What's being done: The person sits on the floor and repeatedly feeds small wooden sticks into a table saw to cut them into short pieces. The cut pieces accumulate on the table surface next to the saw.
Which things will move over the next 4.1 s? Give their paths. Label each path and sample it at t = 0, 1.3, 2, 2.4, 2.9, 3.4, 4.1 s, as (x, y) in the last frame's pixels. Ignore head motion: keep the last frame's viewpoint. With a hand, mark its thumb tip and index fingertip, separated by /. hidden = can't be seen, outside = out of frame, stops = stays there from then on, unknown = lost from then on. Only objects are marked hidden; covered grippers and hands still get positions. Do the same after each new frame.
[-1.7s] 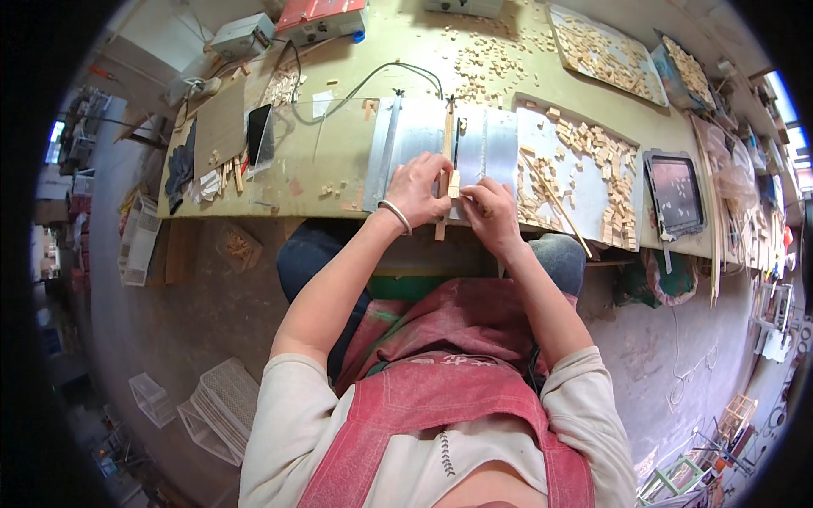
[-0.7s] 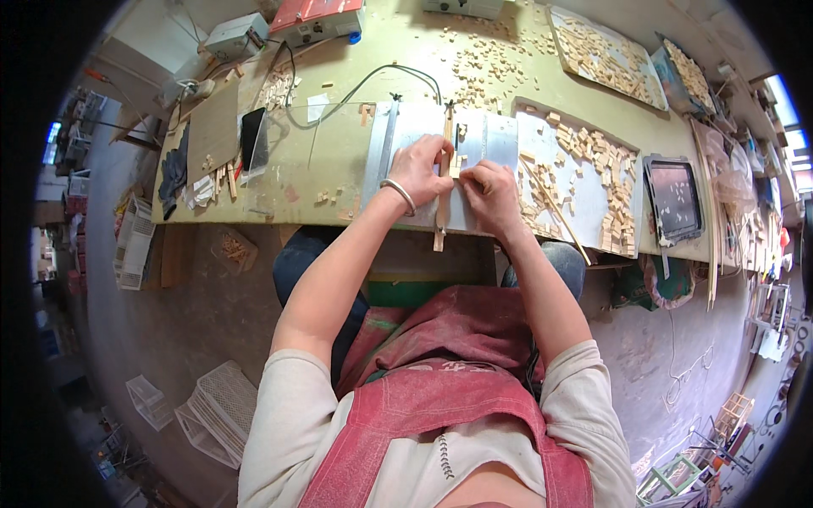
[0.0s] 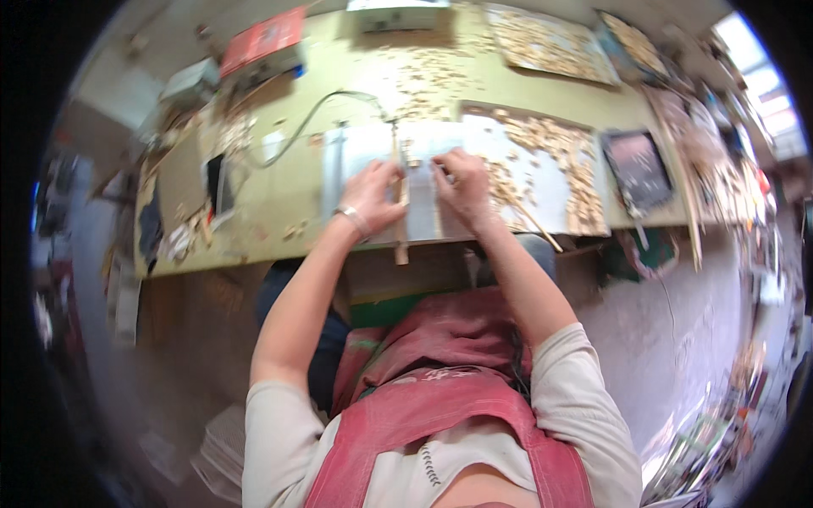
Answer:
row of small wooden blocks: hidden (561, 165) (549, 166) (552, 171) (450, 217) (413, 221) (413, 220)
left hand: (400, 204)/(397, 179) (338, 254)/(335, 234) (333, 254)/(331, 233) (334, 257)/(332, 236) (375, 259)/(375, 237) (403, 243)/(397, 210) (405, 232)/(403, 203)
right hand: (434, 170)/(435, 167) (555, 172)/(565, 169) (549, 176)/(553, 156) (547, 183)/(558, 166) (452, 229)/(457, 200) (427, 238)/(436, 187) (420, 253)/(425, 194)

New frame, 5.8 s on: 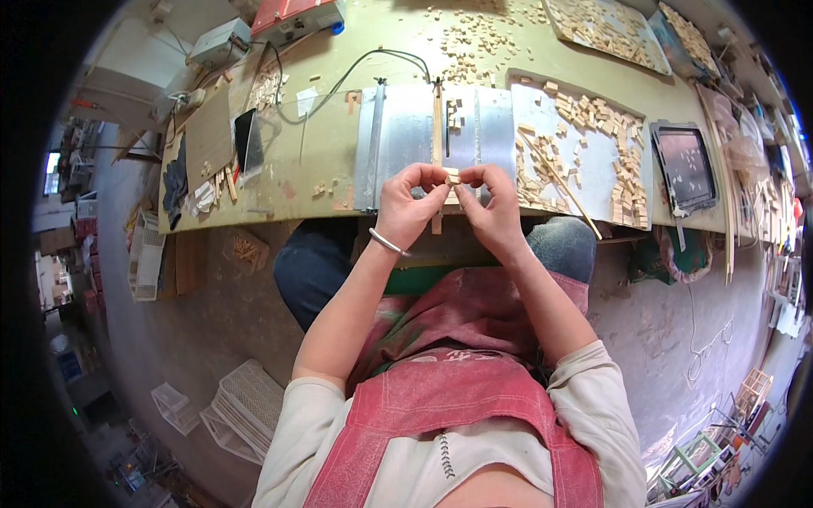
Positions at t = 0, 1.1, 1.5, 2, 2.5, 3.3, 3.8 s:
row of small wooden blocks: (452, 182) (451, 185) (452, 186) (450, 179) (450, 164) (451, 140) (458, 146)
left hand: (445, 187)/(445, 179) (445, 201)/(443, 169) (446, 200)/(444, 170) (443, 196)/(437, 168) (441, 178)/(438, 154) (441, 153)/(439, 130) (440, 175)/(439, 150)
right hand: (458, 189)/(463, 181) (467, 197)/(464, 182) (465, 198)/(460, 173) (462, 197)/(458, 168) (461, 180)/(458, 152) (461, 157)/(458, 131) (464, 160)/(465, 137)

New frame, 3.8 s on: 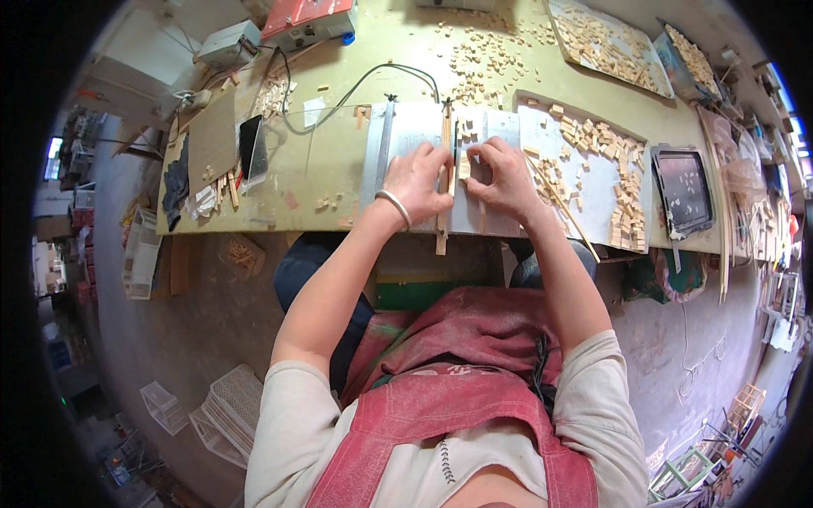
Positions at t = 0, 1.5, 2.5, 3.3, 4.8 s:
long thin wooden push stick: (564, 208) (564, 208) (564, 212) (581, 230) (573, 205)
row of small wooden blocks: (464, 166) (454, 176) (529, 204) hidden hidden
left hand: (445, 195)/(445, 170) (446, 188)/(445, 164) (448, 209)/(447, 186) (373, 263)/(369, 258) (212, 196)/(208, 193)
right hand: (469, 181)/(470, 157) (463, 190)/(463, 182) (515, 193)/(515, 186) (561, 198)/(558, 194) (566, 208)/(566, 206)

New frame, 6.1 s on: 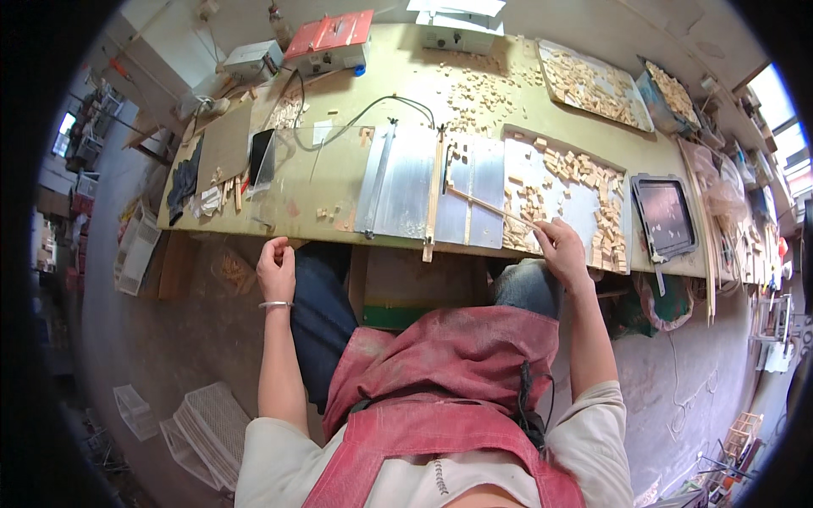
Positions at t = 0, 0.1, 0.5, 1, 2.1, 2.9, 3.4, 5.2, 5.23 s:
long thin wooden push stick: (495, 210) (497, 205) (493, 155) (548, 211) (545, 231) stops
row of small wooden blocks: hidden hidden hidden hidden (589, 185) (494, 226) (445, 224) (447, 197) (447, 196)
left hand: (288, 247)/(284, 239) (290, 247)/(286, 240) (289, 250)/(286, 244) (286, 249)/(283, 242) (277, 258)/(275, 251) (299, 246)/(297, 236) (432, 243)/(435, 206) (436, 207)/(437, 185) (436, 206)/(437, 184)
right hand: (536, 231)/(536, 227) (535, 227)/(535, 223) (529, 179)/(531, 183) (563, 247)/(561, 241) (586, 196)/(593, 180) (498, 236)/(506, 210) (456, 249)/(471, 203) (458, 211)/(457, 190) (458, 209)/(457, 190)

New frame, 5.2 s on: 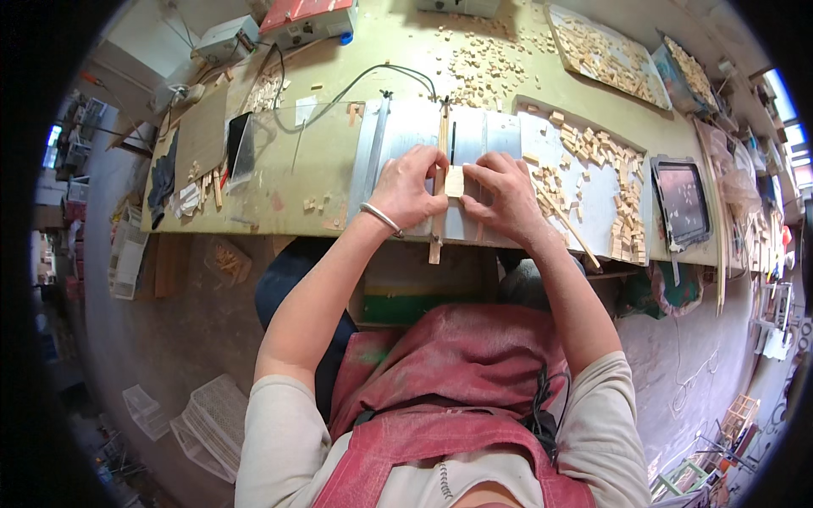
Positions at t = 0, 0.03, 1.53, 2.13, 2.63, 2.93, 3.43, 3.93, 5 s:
row of small wooden blocks: (453, 182) (453, 180) (457, 197) (448, 198) (449, 196) (450, 189) (450, 178) (451, 161) hidden
left hand: (441, 193)/(442, 167) (441, 192)/(442, 166) (434, 211)/(439, 202) (442, 213)/(440, 179) (442, 207)/(440, 180) (446, 200)/(440, 178) (444, 192)/(440, 164) (445, 175)/(441, 148) (423, 269)/(441, 246)
right hand: (467, 198)/(466, 174) (467, 196)/(466, 173) (469, 215)/(469, 184) (456, 217)/(458, 184) (460, 214)/(458, 191) (459, 208)/(457, 185) (461, 194)/(456, 177) (462, 176)/(458, 161) (604, 252)/(606, 243)

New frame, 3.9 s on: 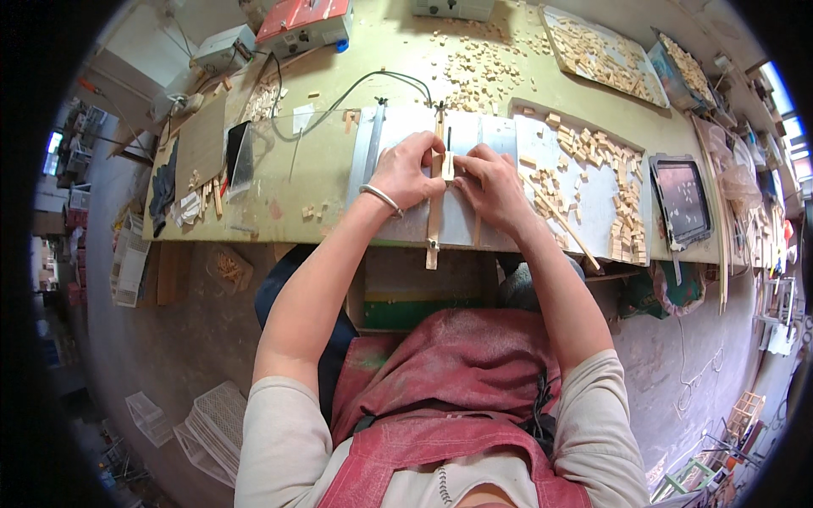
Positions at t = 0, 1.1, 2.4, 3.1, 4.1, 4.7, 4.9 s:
row of small wooden blocks: hidden hidden (580, 154) (558, 142) (562, 163) (564, 162) (580, 148)
left hand: (441, 181)/(437, 154) (420, 275)/(438, 252) (387, 273)/(396, 249) (382, 273)/(390, 249) unknown
right hand: (459, 181)/(454, 166) (603, 254)/(605, 244) (574, 161)/(577, 151) (553, 148)/(561, 137) (564, 162)/(567, 157) (562, 162)/(563, 156) (580, 152)/(580, 148)

